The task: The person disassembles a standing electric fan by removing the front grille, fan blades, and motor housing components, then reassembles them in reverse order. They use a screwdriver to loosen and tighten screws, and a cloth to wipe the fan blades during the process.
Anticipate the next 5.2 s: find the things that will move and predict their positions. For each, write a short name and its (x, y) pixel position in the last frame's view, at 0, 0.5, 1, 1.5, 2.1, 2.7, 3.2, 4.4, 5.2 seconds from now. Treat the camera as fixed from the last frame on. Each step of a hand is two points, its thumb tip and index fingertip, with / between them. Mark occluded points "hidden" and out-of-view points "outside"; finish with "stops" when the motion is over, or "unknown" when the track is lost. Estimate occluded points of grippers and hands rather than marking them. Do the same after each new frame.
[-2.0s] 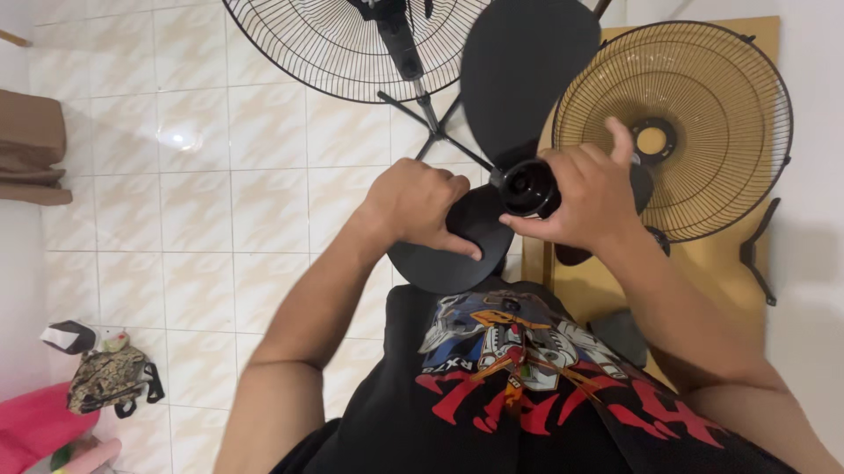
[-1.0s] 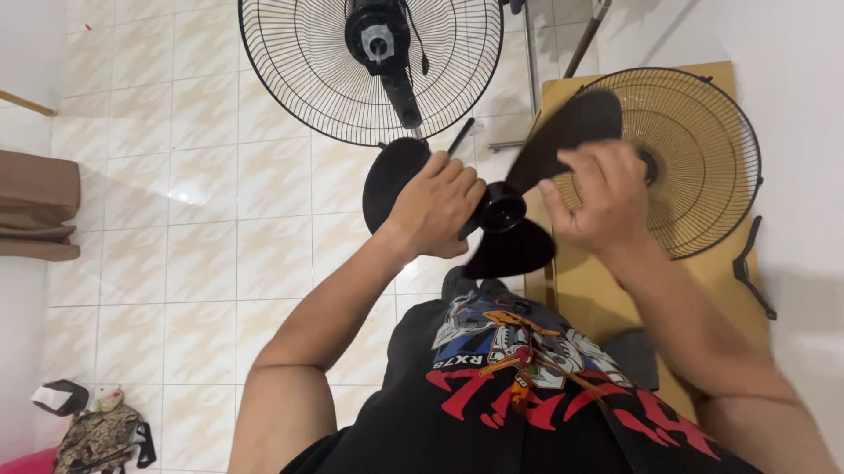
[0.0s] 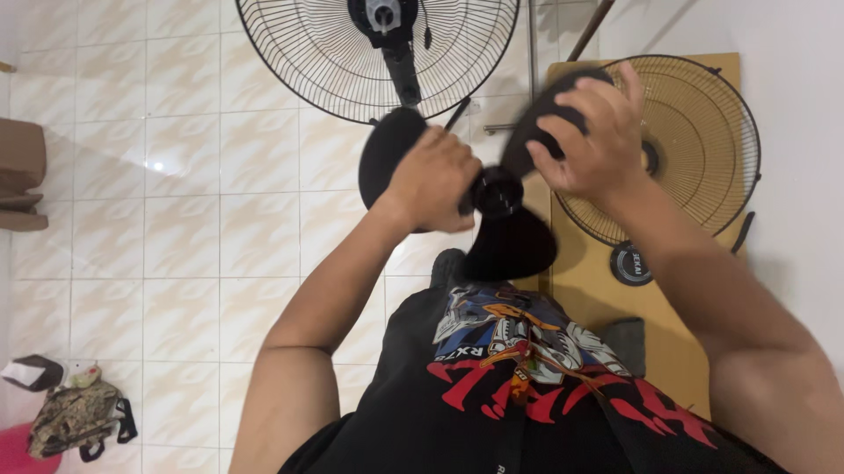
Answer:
black three-blade fan propeller: (496, 192) (476, 169) (476, 173) (588, 182) (640, 169) (635, 156) stops
left hand: (469, 218)/(467, 174) (480, 182)/(458, 180) (481, 188)/(455, 186) (507, 206)/(497, 177) (506, 211)/(503, 190) (444, 182)/(439, 170) (389, 90)/(380, 63) (393, 52)/(373, 9) (405, 67)/(375, 29)
right hand: (532, 145)/(552, 128) (577, 126)/(590, 137) (567, 146)/(579, 160) (645, 220)/(638, 235) (661, 226)/(648, 232) (582, 183)/(608, 165) (447, 135)/(444, 134) (395, 14)/(407, 52) (378, 23)/(423, 28)

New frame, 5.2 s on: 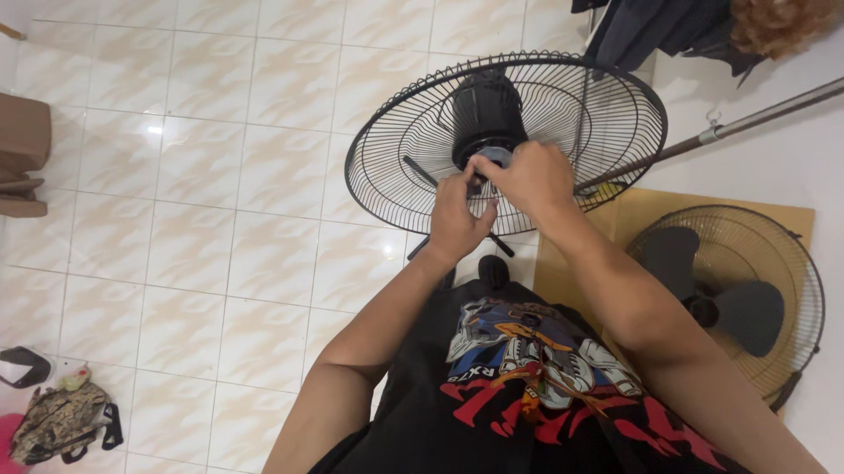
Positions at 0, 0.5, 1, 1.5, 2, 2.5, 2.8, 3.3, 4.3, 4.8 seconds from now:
left hand: (493, 202)/(472, 165) (510, 214)/(485, 179) (482, 203)/(466, 170) (491, 195)/(479, 172) (490, 205)/(467, 162) (488, 194)/(499, 150) (481, 193)/(503, 153) (487, 193)/(475, 153) (488, 176)/(472, 156) (482, 190)/(468, 155)
right hand: (476, 161)/(520, 169) (473, 170)/(507, 166) (493, 163)/(515, 172) (506, 159)/(510, 163) (514, 175)/(503, 149) (512, 184)/(511, 162) (509, 189)/(508, 170) (505, 178)/(502, 153) (514, 166)/(496, 148) (521, 172)/(515, 166)

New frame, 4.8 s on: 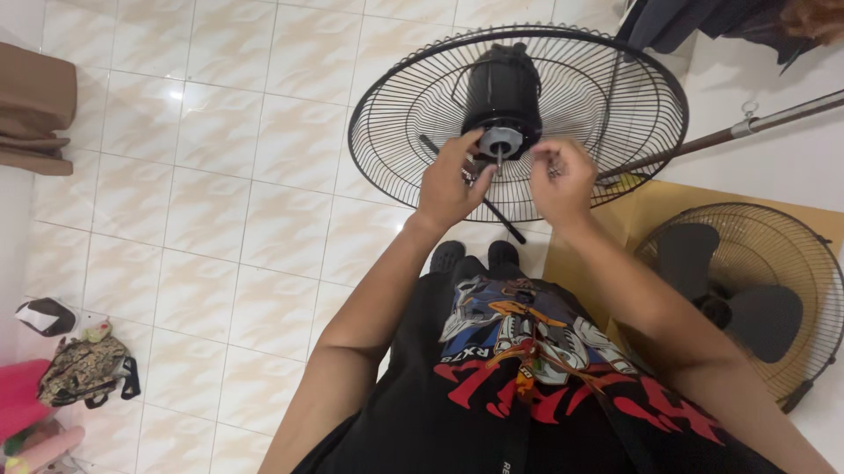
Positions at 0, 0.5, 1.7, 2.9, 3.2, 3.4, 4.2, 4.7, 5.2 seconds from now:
light gray plastic lock nut: (500, 142) (500, 142) (504, 170) (652, 353) (680, 372) (703, 383) (719, 406) stops
black wire rear fan grille: (513, 126) (513, 126) (513, 126) (513, 126) (513, 126) (513, 126) (513, 126) (513, 126) (511, 160)
left hand: (492, 172)/(479, 135) (486, 192)/(478, 175) (498, 183)/(497, 146) (599, 344)/(621, 315) (611, 364)/(629, 339) (615, 365)/(627, 341) (519, 249)/(509, 232) (387, 155)/(329, 142) (357, 145)/(372, 136)
right hand: (534, 156)/(528, 149) (538, 166)/(529, 150) (510, 168)/(510, 154) (615, 343)/(616, 339) (645, 360)/(642, 357) (662, 362)/(664, 362) (597, 282)/(604, 273) (666, 165)/(704, 145) (693, 148)/(665, 149)

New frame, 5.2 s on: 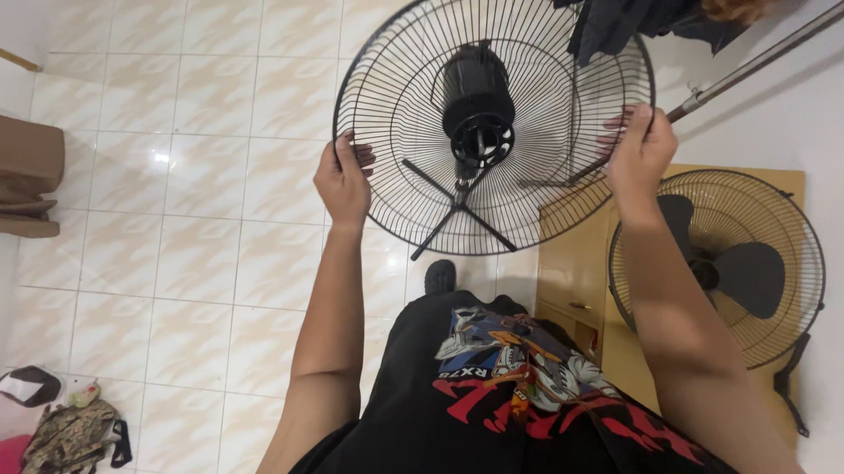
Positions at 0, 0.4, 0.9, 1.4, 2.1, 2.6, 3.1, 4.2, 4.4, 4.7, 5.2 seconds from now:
black wire rear fan grille: (484, 137) (528, 178) (644, 215) (650, 220) (693, 193) (684, 225) (670, 248) (731, 290) (732, 286) (723, 276) (722, 272)
left hand: (342, 141)/(355, 134) (370, 165)/(401, 163) (474, 193)/(499, 191) (486, 195)/(509, 190) (619, 369)/(652, 311) (614, 319)/(647, 258) (639, 336)/(668, 261) (685, 337)/(738, 298) (686, 329)/(739, 292) (682, 314)/(734, 281) (683, 310)/(730, 285)
right hand: (643, 106)/(620, 114) (695, 141)/(671, 147) (589, 220)/(651, 169) (601, 219)/(638, 175) (739, 211)/(720, 173) (797, 258)/(714, 207) (769, 278)/(689, 223) (716, 391)/(709, 380) (711, 382)/(709, 373) (722, 384)/(711, 373) (687, 379)/(689, 367)

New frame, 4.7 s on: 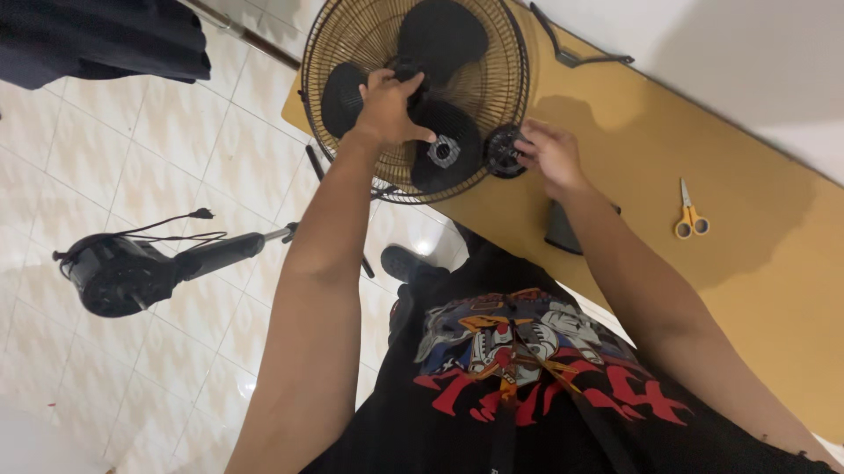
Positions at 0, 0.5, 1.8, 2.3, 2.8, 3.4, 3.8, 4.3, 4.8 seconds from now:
dark gray cleaning cloth: (570, 228) (570, 228) (570, 228) (557, 218) (362, 344) (215, 354) (55, 292) (189, 260) (40, 295)
left hand: (428, 145)/(420, 76) (429, 138)/(423, 80) (454, 315)/(443, 287) (490, 309)/(476, 286) (380, 334)/(335, 328) (249, 333)/(203, 323) (115, 301)/(96, 294) (87, 279)/(84, 260) (114, 286)/(109, 263)
right hand: (528, 129)/(524, 124) (515, 153)/(515, 136) (557, 264)/(564, 243) (559, 230)/(560, 201) (397, 302)/(370, 299) (250, 320)/(236, 306) (116, 271)/(83, 263) (161, 221)/(163, 235) (97, 293)/(90, 282)

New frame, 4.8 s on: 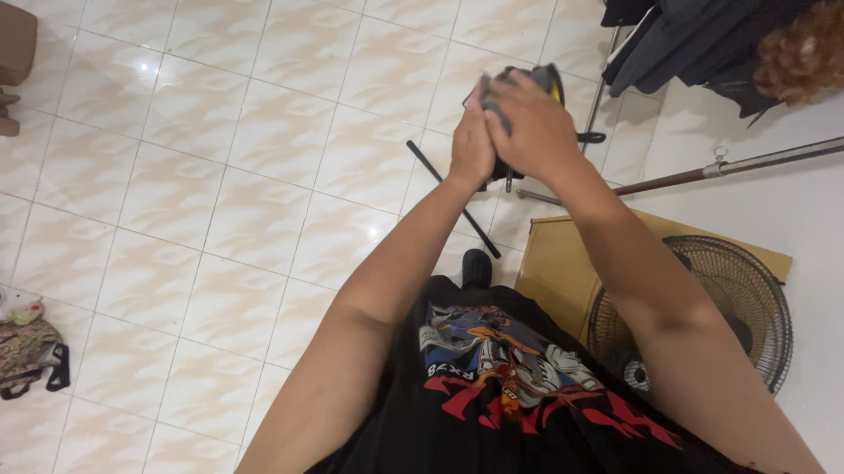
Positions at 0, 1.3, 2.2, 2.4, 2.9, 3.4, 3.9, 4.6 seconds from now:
dark gray cleaning cloth: (521, 90) (533, 173) (448, 224) (465, 146) (475, 129) (467, 194) (465, 187) (445, 187)
left hand: (472, 103)/(482, 81) (494, 134)/(498, 99) (455, 191)/(458, 182) (476, 164)/(466, 125) (493, 128)/(477, 98) (466, 162)/(479, 172) (448, 154)/(465, 162) (444, 160)/(451, 158)
right hand: (491, 114)/(494, 98) (530, 173)/(527, 147) (505, 232)/(488, 217) (567, 143)/(559, 133) (515, 86)/(505, 78) (511, 89)/(502, 81) (512, 93)/(504, 84) (517, 111)/(513, 94)

